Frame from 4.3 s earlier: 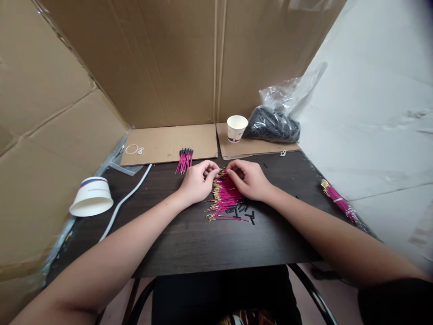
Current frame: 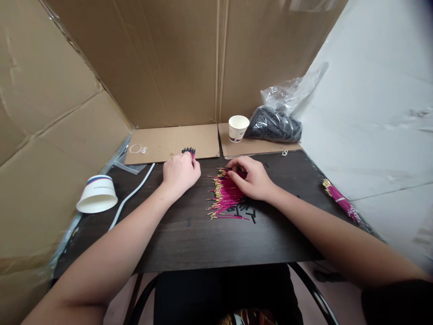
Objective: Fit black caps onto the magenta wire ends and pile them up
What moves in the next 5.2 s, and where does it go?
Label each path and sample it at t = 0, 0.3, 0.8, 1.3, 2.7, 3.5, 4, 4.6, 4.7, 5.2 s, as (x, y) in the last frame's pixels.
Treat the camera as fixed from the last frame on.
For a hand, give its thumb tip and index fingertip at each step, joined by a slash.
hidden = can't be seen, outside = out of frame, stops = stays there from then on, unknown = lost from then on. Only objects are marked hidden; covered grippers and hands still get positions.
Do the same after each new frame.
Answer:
left hand: (192, 162)/(190, 166) (192, 163)/(189, 166) (211, 168)/(211, 168) (221, 178)/(224, 176) (216, 173)/(216, 175) (218, 169)/(218, 173) (220, 171)/(219, 174) stops
right hand: (230, 172)/(229, 170) (231, 173)/(230, 172) (238, 170)/(235, 168) (230, 177)/(228, 178) (225, 184)/(226, 187) (230, 170)/(229, 174) stops

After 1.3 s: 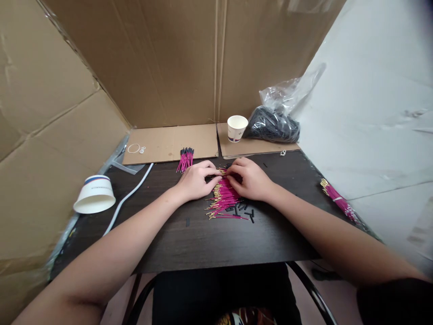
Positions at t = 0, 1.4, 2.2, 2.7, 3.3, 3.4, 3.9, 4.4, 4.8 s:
left hand: (220, 178)/(222, 176) (215, 173)/(215, 175) (217, 169)/(217, 173) (219, 171)/(218, 174) (220, 172)/(219, 173) (220, 172)/(219, 174) (220, 172)/(220, 174) (220, 172)/(220, 174) (222, 178)/(220, 169)
right hand: (229, 177)/(227, 177) (224, 184)/(225, 187) (228, 170)/(228, 174) (229, 174)/(229, 175) (228, 173)/(229, 175) (229, 173)/(229, 176) (228, 174)/(229, 177) (228, 174)/(228, 177) (229, 170)/(229, 172)

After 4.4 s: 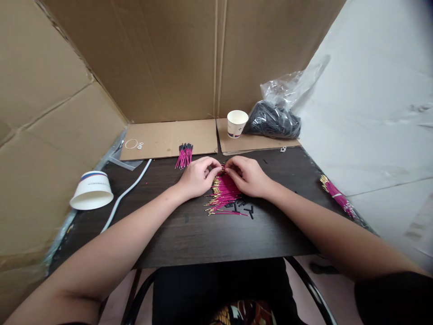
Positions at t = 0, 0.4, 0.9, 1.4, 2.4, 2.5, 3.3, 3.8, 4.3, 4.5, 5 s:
small black cap: (222, 166) (220, 164) (229, 157) hidden hidden hidden hidden hidden hidden hidden hidden
left hand: (220, 168)/(219, 170) (222, 174)/(219, 166) (224, 174)/(223, 176) (193, 158)/(191, 164) (210, 163)/(207, 164) (218, 170)/(217, 170) (217, 170)/(217, 171) (217, 170)/(217, 171) (217, 166)/(215, 168) stops
right hand: (227, 170)/(228, 173) (228, 166)/(228, 168) (225, 165)/(223, 169) (228, 170)/(227, 172) (230, 175)/(226, 175) (230, 176)/(227, 176) (222, 182)/(220, 181) (224, 180)/(225, 184) (228, 166)/(229, 168) stops

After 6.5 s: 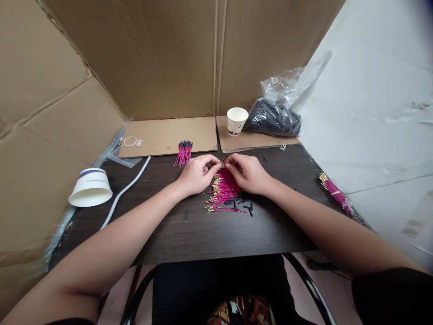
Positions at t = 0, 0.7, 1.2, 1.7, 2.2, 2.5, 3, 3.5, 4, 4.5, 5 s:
small black cap: (222, 162) (222, 163) (221, 159) (228, 155) (185, 140) hidden hidden hidden hidden hidden hidden
left hand: (219, 166)/(219, 167) (220, 166)/(219, 168) (222, 170)/(219, 166) (226, 172)/(225, 174) (189, 155)/(186, 160) (189, 157)/(186, 161) (190, 157)/(186, 159) (213, 169)/(213, 167) stops
right hand: (227, 166)/(228, 169) (227, 166)/(227, 169) (227, 161)/(228, 164) (225, 161)/(226, 166) (226, 167)/(226, 163) (227, 167)/(227, 164) (235, 163)/(234, 162) (234, 163)/(233, 163) (234, 162)/(233, 166) (235, 161)/(235, 165) (241, 156)/(232, 161)

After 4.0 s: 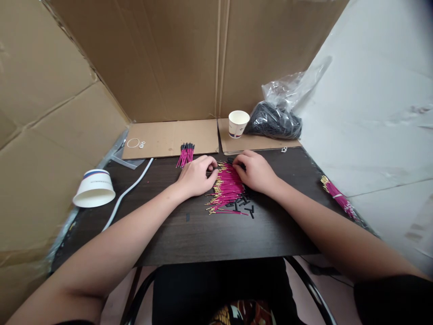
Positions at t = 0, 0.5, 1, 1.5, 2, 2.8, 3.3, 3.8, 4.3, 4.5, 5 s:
left hand: (216, 171)/(216, 169) (215, 171)/(215, 169) (216, 171)/(215, 169) (216, 171)/(215, 170) (231, 186)/(229, 186) (245, 206)/(250, 200) (244, 209)/(246, 208) (245, 209)/(247, 208) (242, 206)/(240, 207) (242, 206)/(240, 207) (226, 166)/(223, 162)
right hand: (235, 165)/(234, 168) (237, 164)/(236, 167) (243, 158)/(233, 163) (234, 166)/(230, 168) (237, 160)/(233, 166) (236, 165)/(230, 169) (236, 165)/(230, 169) (236, 166)/(230, 169) (236, 166)/(230, 169) (236, 166)/(230, 169) (236, 161)/(231, 154)

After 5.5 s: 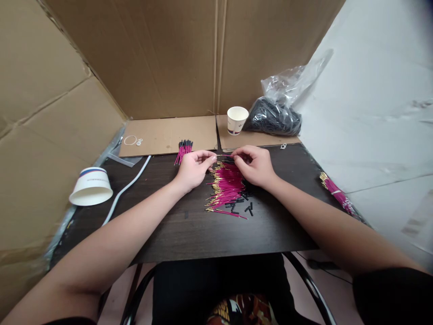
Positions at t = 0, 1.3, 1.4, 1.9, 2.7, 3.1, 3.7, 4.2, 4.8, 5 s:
small black cap: (218, 156) (221, 160) (221, 160) (222, 160) (222, 160) (222, 160) (222, 159) (221, 158) (233, 147) (229, 150)
left hand: (219, 158)/(216, 158) (221, 163)/(220, 160) (221, 163)/(220, 161) (222, 163)/(221, 161) (222, 162)/(221, 161) (222, 162)/(221, 161) (224, 165)/(218, 155) (226, 163)/(222, 162) (226, 167)/(224, 166) (224, 166)/(223, 161)
right hand: (237, 158)/(232, 159) (233, 160)/(230, 163) (233, 160)/(230, 163) (233, 161)/(230, 166) (232, 162)/(228, 164) (232, 162)/(228, 164) (232, 158)/(228, 160) (227, 160)/(225, 162) (227, 159)/(224, 165) (226, 162)/(225, 167)

